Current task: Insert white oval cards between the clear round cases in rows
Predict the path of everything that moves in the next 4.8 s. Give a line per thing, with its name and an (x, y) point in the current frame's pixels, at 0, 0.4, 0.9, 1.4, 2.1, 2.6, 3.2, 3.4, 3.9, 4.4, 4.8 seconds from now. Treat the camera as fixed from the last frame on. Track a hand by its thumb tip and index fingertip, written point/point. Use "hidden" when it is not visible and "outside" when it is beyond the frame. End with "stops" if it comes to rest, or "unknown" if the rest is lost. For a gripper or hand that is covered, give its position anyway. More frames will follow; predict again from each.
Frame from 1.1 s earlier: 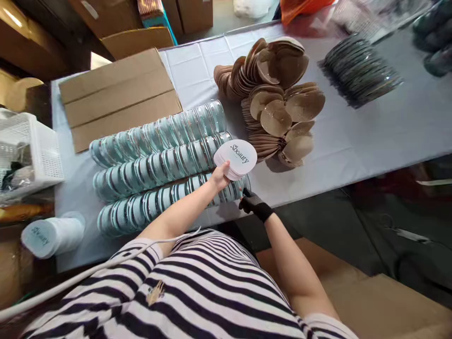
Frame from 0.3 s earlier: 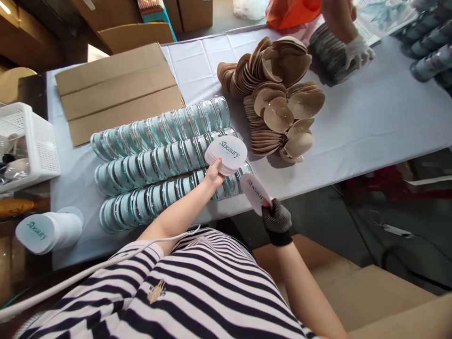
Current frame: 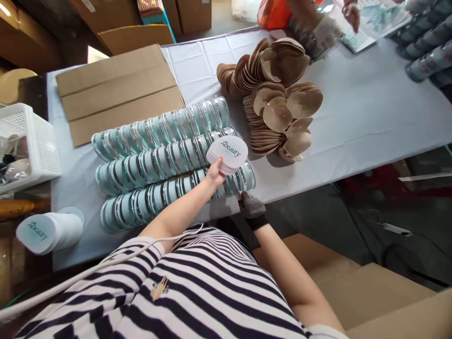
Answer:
stack of white oval cards: (227, 154) (227, 156) (229, 158) (212, 156) (215, 157) (212, 162) (200, 179) (199, 182) (198, 182) (190, 166) (191, 161)
white oval card: hidden hidden hidden hidden hidden hidden (226, 173) (225, 176) (218, 177) (231, 190) hidden
left hand: (222, 156)/(223, 153) (222, 158)/(223, 154) (226, 160)/(225, 155) (207, 157)/(208, 154) (209, 159)/(210, 154) (208, 164)/(207, 159) (204, 181)/(206, 176) (205, 187)/(208, 181) (202, 186)/(203, 179) (186, 172)/(187, 164) (187, 167)/(187, 160)
right hand: (241, 198)/(242, 195) (237, 190)/(236, 189) (252, 160)/(257, 152) (241, 210)/(243, 209) (222, 193)/(223, 192) (233, 166)/(237, 158) (232, 181)/(244, 171) (233, 183)/(240, 173) (224, 189)/(237, 176) (242, 199)/(243, 200) (209, 200)/(213, 198)

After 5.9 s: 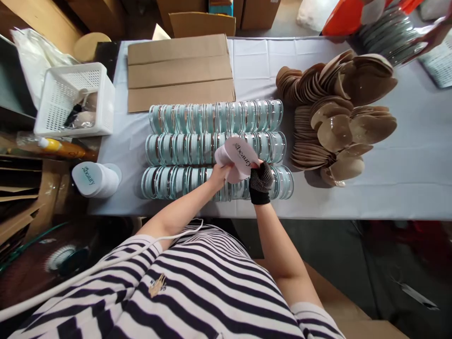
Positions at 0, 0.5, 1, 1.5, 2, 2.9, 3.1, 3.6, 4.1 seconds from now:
stack of white oval cards: (229, 162) (223, 158) (222, 158) (220, 162) (210, 168) (205, 162) stops
white oval card: (242, 155) (227, 193) hidden hidden hidden hidden hidden hidden hidden
white oval card: hidden hidden hidden (227, 159) (221, 166) (212, 193) (211, 195) hidden hidden
left hand: (234, 164)/(232, 160) (222, 159)/(221, 157) (221, 159)/(220, 157) (219, 162)/(219, 159) (212, 172)/(213, 168) (201, 161)/(203, 158) stops
right hand: (258, 163)/(256, 160) (229, 205)/(230, 202) (225, 197)/(225, 196) (239, 173)/(246, 166) (224, 174)/(238, 164) (212, 206)/(216, 204) (211, 198)/(214, 198) (210, 194)/(212, 195) (223, 176)/(229, 171)

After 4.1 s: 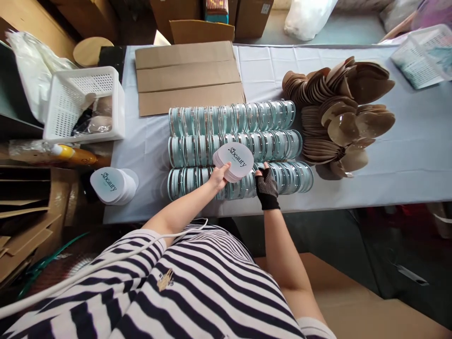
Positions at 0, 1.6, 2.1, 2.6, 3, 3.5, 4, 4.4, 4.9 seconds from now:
stack of white oval cards: (233, 161) (215, 160) (203, 161) (195, 158) (195, 159) (195, 157) (180, 161) stops
white oval card: hidden hidden (223, 155) (209, 192) hidden hidden hidden hidden hidden
white oval card: hidden hidden hidden hidden hidden hidden (206, 169) (192, 192) hidden
left hand: (231, 162)/(229, 159) (212, 159)/(211, 157) (206, 158)/(205, 155) (193, 159)/(193, 156) (192, 159)/(193, 157) (193, 159)/(193, 157) (183, 162)/(184, 159) (176, 159)/(177, 156) (175, 160)/(176, 156)
right hand: (253, 174)/(255, 169) (229, 183)/(228, 183) (230, 168)/(232, 164) (208, 204)/(212, 201) (208, 197)/(210, 196) (213, 177)/(216, 173) (208, 185)/(214, 182) (193, 205)/(197, 201) (190, 198)/(192, 197)

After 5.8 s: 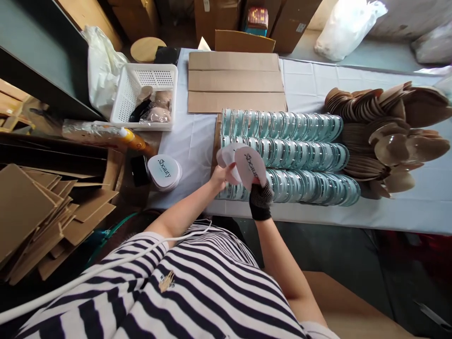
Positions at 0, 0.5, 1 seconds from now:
stack of white oval cards: (230, 162) (222, 155) (218, 157)
white oval card: (250, 168) (226, 191) hidden
left hand: (234, 162)/(232, 159) (218, 156)/(219, 155) (215, 156)/(214, 156)
right hand: (253, 183)/(253, 181) (224, 194)/(228, 193) (220, 192)/(219, 193)

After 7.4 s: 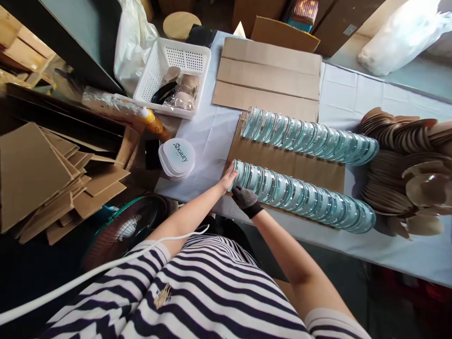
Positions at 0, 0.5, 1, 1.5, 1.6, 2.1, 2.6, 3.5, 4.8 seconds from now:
row of clear round cases: (300, 196) (306, 199) (309, 199) (308, 201) (309, 202) (309, 200) (310, 202) (307, 201) (304, 200)
right hand: (233, 193)/(232, 191) (256, 171)/(255, 168) (255, 167)/(254, 163) (247, 204)/(243, 204) (251, 203)/(248, 202) (267, 171)/(264, 170) (268, 204)/(264, 202) (273, 213)/(267, 210) (311, 186)/(306, 183)

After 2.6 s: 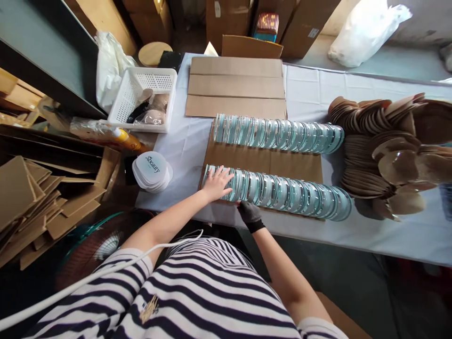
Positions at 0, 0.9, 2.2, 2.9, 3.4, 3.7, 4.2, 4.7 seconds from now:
left hand: (232, 188)/(236, 174) (245, 193)/(249, 176) (270, 200)/(278, 183) (288, 202)/(291, 184) (294, 204)/(292, 183) (294, 203)/(293, 184) (309, 205)/(307, 186) (310, 204)/(307, 186)
right hand: (240, 201)/(238, 199) (247, 209)/(244, 207) (279, 178)/(277, 175) (298, 192)/(295, 186) (294, 185)/(290, 182) (299, 203)/(293, 201) (320, 190)/(314, 186) (314, 187)/(311, 186)

